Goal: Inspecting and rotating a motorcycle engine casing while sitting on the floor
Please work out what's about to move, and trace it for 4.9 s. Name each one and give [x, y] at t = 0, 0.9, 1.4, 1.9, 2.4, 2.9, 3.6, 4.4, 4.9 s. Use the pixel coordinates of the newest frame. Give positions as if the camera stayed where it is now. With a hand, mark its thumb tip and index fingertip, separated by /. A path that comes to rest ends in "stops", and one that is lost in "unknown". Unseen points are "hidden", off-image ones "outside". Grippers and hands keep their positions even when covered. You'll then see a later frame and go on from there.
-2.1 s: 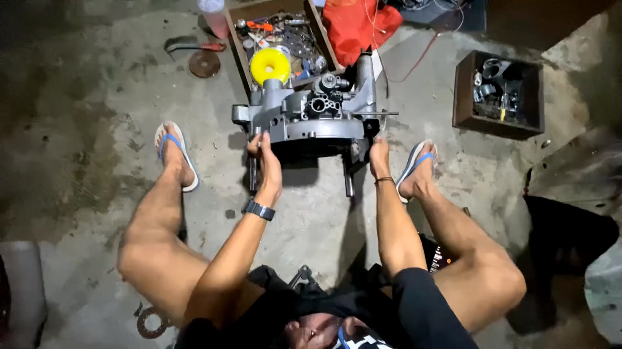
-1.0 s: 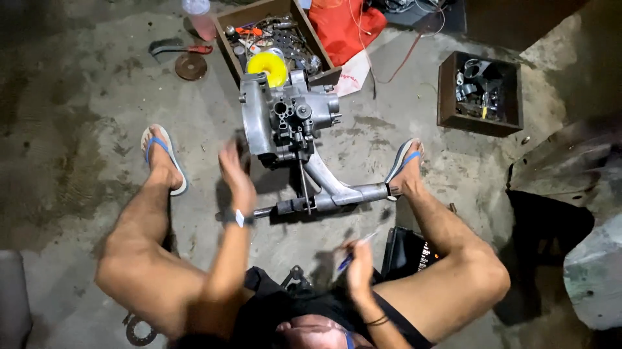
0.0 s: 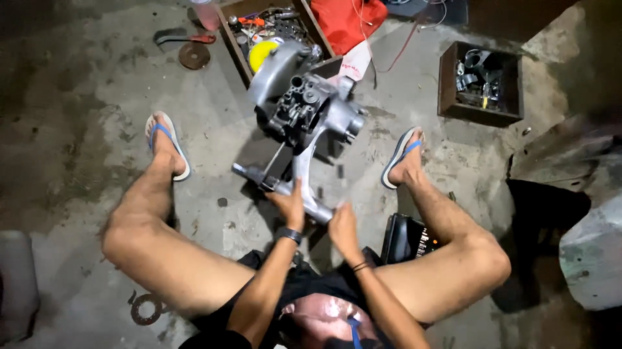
small wire brush: [341, 192] [385, 131] [364, 158] [356, 152] [356, 152] [362, 156] [364, 148] [367, 140] [359, 142]
left hand: [300, 179]/[269, 192] [257, 139]/[249, 131] [256, 151]/[243, 146] [265, 168]/[245, 170] [238, 162]/[230, 148] [248, 140]/[244, 151] [247, 140]/[239, 151] [255, 141]/[245, 148] [267, 132]/[257, 138]
right hand: [340, 210]/[338, 212] [378, 141]/[377, 146] [369, 169]/[367, 164] [360, 162]/[362, 167] [363, 163]/[364, 167] [369, 167]/[371, 172] [369, 159]/[372, 167] [365, 151]/[368, 159] [363, 153]/[365, 162]

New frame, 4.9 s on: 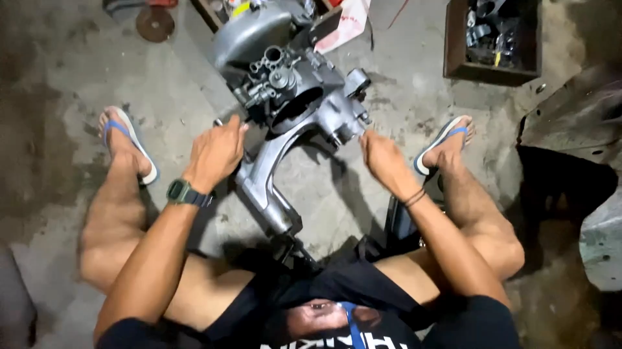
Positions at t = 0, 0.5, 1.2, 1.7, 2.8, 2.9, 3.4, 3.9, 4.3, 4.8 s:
small wire brush: [358, 126] [348, 137] [356, 128] [361, 120] [363, 137] [360, 144] [426, 131] hidden hidden hidden
left hand: [246, 128]/[235, 134] [255, 124]/[245, 124] [266, 125]/[248, 135] [262, 121]/[246, 135] [277, 137]/[245, 134] [278, 137]/[243, 139] [260, 174]/[233, 157] [309, 235]/[304, 234] [312, 205]/[306, 203] [326, 211]/[320, 208]
right hand: [363, 139]/[366, 148] [351, 149]/[353, 157] [360, 140]/[365, 149] [367, 129]/[368, 138] [371, 148]/[372, 156] [372, 157]/[373, 162] [443, 152]/[441, 144] [527, 182]/[515, 177] [528, 162]/[511, 160] [543, 181]/[526, 178]

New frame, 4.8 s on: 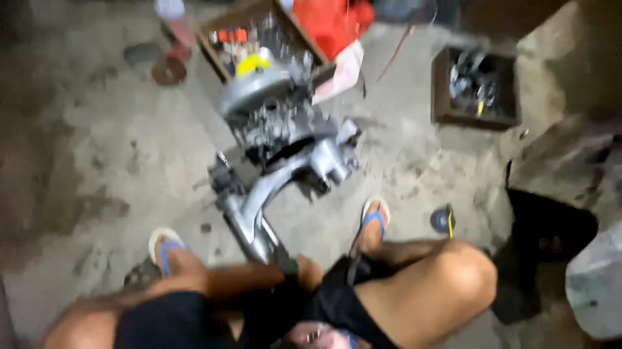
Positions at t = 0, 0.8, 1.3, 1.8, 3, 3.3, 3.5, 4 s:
silver motorcycle engine casing: [284, 147] [289, 159] [289, 155] [328, 152] stops
small wire brush: hidden [389, 139] [370, 140] [407, 156] [383, 186] [390, 190] [393, 197] [388, 191]
left hand: [317, 259]/[312, 256] [270, 229]/[260, 239] [271, 227]/[258, 220] [288, 219]/[281, 211] [289, 169]/[275, 160] [293, 155]/[280, 160] [290, 151]/[279, 162] [283, 153]/[272, 163]
right hand: [531, 236]/[515, 232] [381, 156]/[380, 157] [363, 155]/[355, 163] [398, 173]/[394, 173] [388, 201]/[387, 193] [394, 209]/[393, 202] [395, 215]/[393, 208] [387, 211]/[388, 207]

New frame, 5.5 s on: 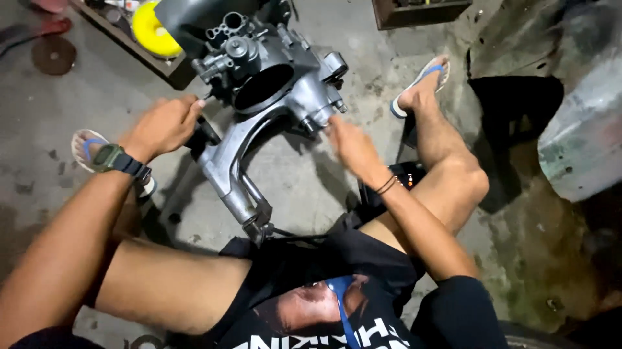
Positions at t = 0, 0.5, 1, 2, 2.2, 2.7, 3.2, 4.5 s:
small wire brush: [324, 114] [321, 123] [322, 116] [328, 112] [338, 103] [335, 108] [327, 122] [328, 120]
right hand: [332, 133]/[329, 127] [333, 135]/[331, 128] [329, 132]/[330, 127] [333, 133]/[332, 129] [343, 121]/[344, 118] [342, 128]/[341, 121] [337, 140]/[335, 134] [333, 138]/[332, 131]

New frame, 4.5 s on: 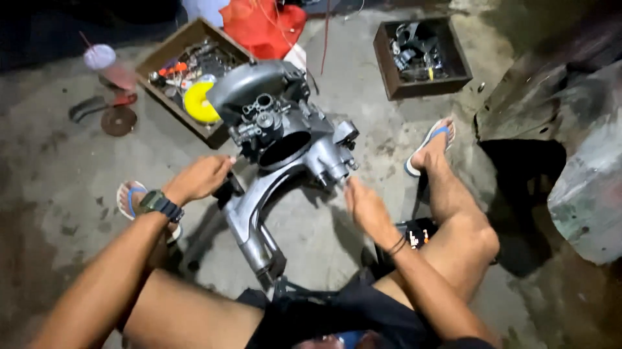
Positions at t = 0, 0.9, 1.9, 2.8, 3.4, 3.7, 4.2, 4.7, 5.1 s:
small wire brush: [341, 176] [346, 165] [336, 165] [329, 165] [334, 165] [340, 161] [342, 157] [338, 161] [337, 164]
right hand: [346, 193]/[345, 186] [352, 184]/[350, 179] [352, 167]/[354, 165] [341, 166]/[345, 165] [342, 168]/[346, 169] [350, 163]/[356, 163] [355, 155]/[355, 158] [350, 163]/[354, 164] [350, 164]/[355, 167]

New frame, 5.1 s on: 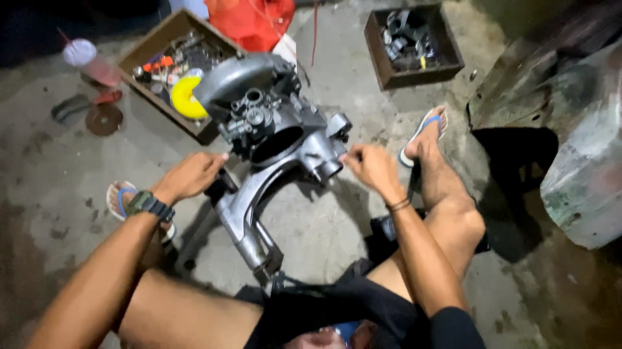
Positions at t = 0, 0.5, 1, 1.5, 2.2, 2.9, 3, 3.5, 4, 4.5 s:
small wire brush: [330, 159] [322, 163] [321, 167] [330, 154] [333, 160] [327, 173] [335, 164] [328, 172] stops
right hand: [344, 158]/[349, 161] [335, 164]/[342, 166] [328, 165]/[336, 167] [338, 154]/[344, 156] [346, 158]/[351, 159] [335, 172]/[340, 172] [344, 164]/[346, 164] [340, 170]/[344, 170] [336, 177]/[342, 177] [334, 174]/[339, 175]

